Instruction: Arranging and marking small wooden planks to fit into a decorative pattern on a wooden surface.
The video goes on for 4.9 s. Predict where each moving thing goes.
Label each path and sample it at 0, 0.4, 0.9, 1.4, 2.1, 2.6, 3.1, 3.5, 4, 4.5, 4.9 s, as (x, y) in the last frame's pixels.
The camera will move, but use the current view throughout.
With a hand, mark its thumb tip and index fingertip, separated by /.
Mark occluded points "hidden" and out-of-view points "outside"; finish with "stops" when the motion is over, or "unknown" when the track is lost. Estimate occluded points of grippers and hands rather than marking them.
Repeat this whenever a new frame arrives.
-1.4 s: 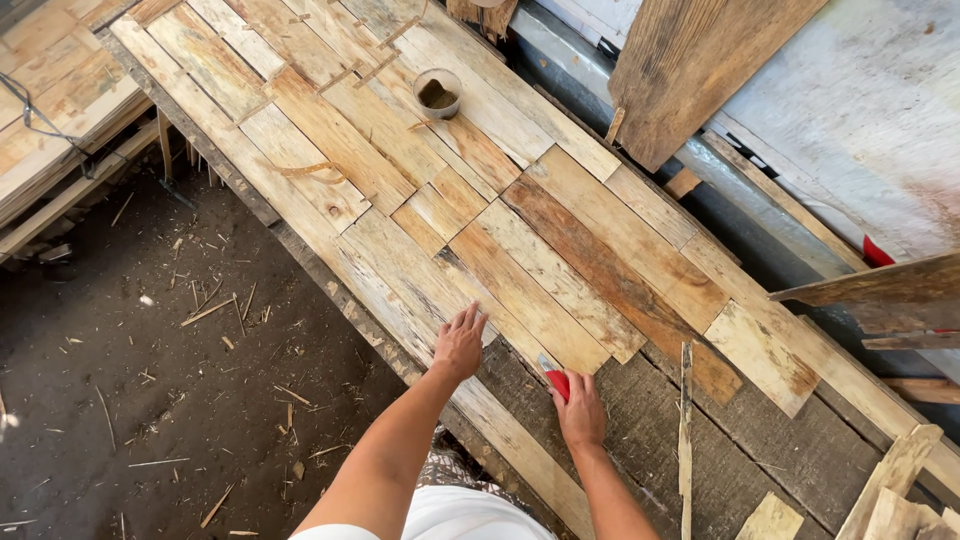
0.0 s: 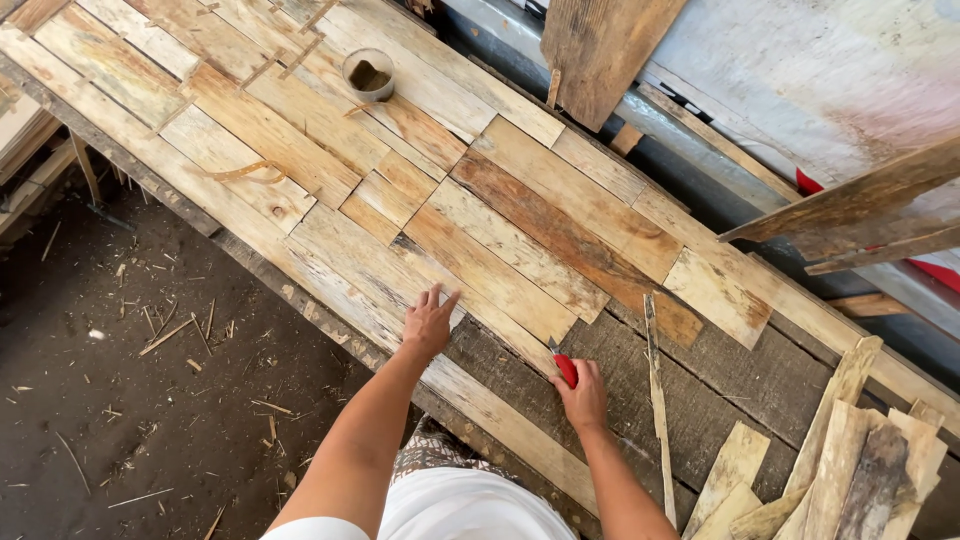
red utility knife: (564, 366) (564, 365) (570, 361) (572, 357) (570, 341) (574, 341) (582, 348) (544, 318) (483, 270) (481, 271) (501, 273)
left hand: (434, 325)/(458, 289) (434, 325)/(457, 288) (433, 323)/(460, 286) (438, 322)/(459, 286) (438, 321)/(459, 288) (440, 320)/(460, 286) (470, 307)/(464, 266) stops
right hand: (550, 376)/(570, 363) (550, 380)/(573, 362) (555, 372)/(576, 361) (563, 363)/(575, 357) (568, 352)/(580, 327) (570, 349)/(583, 326) (577, 354)/(591, 332) (545, 330)/(552, 307) (488, 282)/(490, 261) (489, 285)/(489, 262) (501, 286)/(504, 267)

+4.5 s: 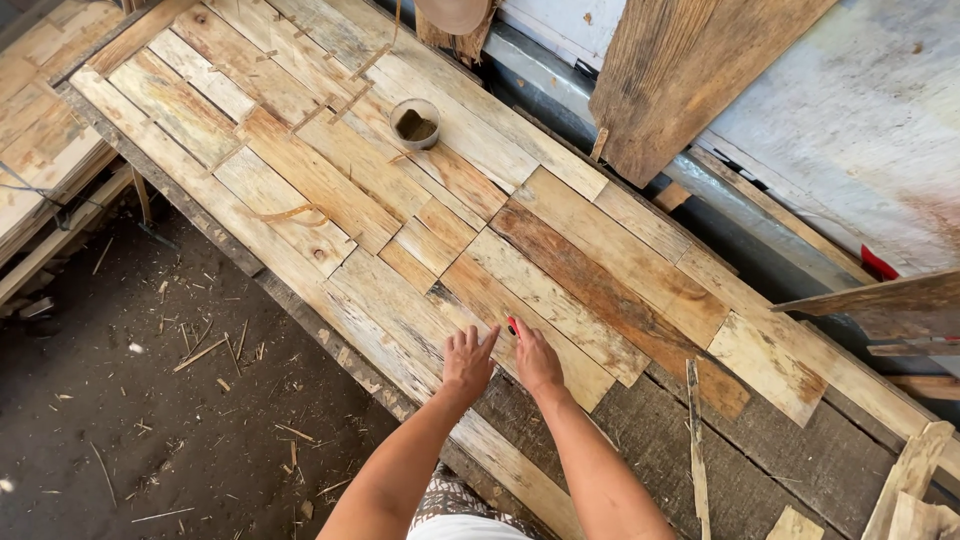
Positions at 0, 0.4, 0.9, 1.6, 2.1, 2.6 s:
red utility knife: (511, 326) (532, 329) (618, 386) (613, 383) (619, 390) (619, 427)
left hand: (494, 364)/(495, 323) (499, 362)/(492, 319) (502, 312)/(493, 273) (504, 314)/(495, 273) (507, 315)/(496, 276) (543, 384)/(541, 342)
right hand: (519, 341)/(520, 316) (532, 343)/(536, 322) (608, 388)/(615, 388) (605, 386)/(610, 382) (609, 391)/(617, 391) (602, 426)/(621, 427)

